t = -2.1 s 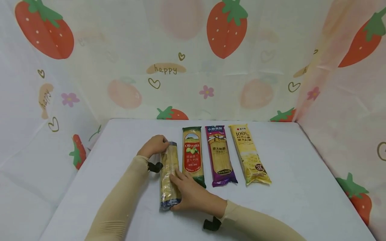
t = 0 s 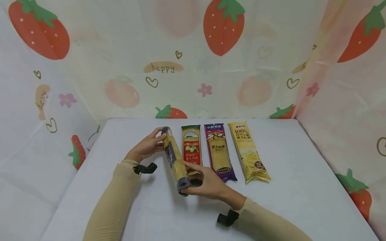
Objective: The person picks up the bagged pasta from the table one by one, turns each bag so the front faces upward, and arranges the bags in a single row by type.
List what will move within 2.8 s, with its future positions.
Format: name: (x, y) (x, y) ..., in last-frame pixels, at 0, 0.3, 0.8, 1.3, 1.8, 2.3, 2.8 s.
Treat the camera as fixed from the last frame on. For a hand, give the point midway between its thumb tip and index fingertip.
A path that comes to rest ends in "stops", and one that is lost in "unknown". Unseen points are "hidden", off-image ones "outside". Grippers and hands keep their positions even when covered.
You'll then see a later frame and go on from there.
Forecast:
clear spaghetti bag with dark blue label: (175, 159) (178, 158) (178, 157) (172, 157) (169, 154) (166, 152) (163, 154)
right hand: (180, 171) (184, 166) (184, 166) (176, 168) (173, 167) (168, 164) (166, 163)

